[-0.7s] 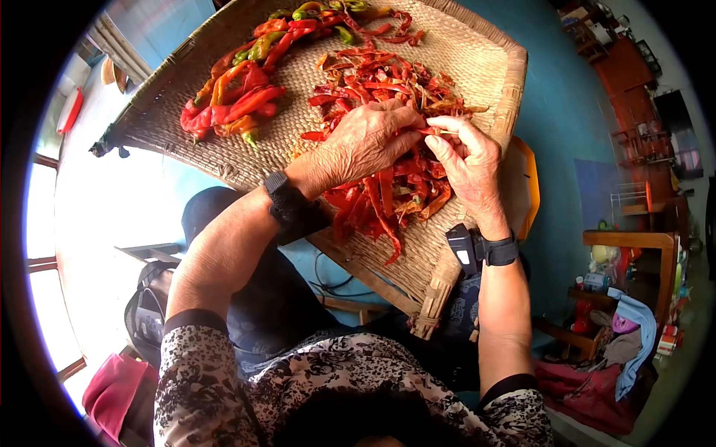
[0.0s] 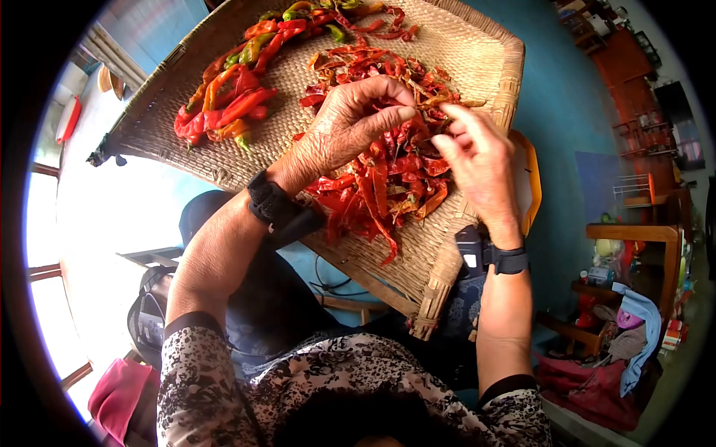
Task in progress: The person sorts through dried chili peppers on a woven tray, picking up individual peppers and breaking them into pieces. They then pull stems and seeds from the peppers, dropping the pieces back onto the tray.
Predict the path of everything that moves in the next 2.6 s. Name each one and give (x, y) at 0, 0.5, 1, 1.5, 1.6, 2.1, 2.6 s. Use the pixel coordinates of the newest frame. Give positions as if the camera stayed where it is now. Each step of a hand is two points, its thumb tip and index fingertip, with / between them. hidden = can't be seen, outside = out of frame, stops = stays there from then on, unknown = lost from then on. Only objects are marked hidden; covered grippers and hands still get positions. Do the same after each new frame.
dried red chili pepper: (498, 123) (540, 123) hidden hidden hidden hidden hidden
dried red chili pepper: hidden hidden hidden (500, 121) (534, 133) hidden hidden
curved dried red chili pepper: (439, 167) (439, 167) (439, 167) (439, 167) (439, 167) (466, 152) (415, 119)
left hand: (410, 113)/(411, 110) (350, 135)/(373, 125) (396, 113)/(400, 105) (398, 113)/(386, 104) (397, 114)/(383, 111) (425, 177)/(432, 170) (370, 151)/(375, 140)
right hand: (443, 132)/(452, 105) (537, 122)/(533, 125) (445, 123)/(452, 100) (494, 117)/(494, 117) (529, 128)/(527, 129) (466, 135)/(471, 126) (429, 101)/(432, 79)

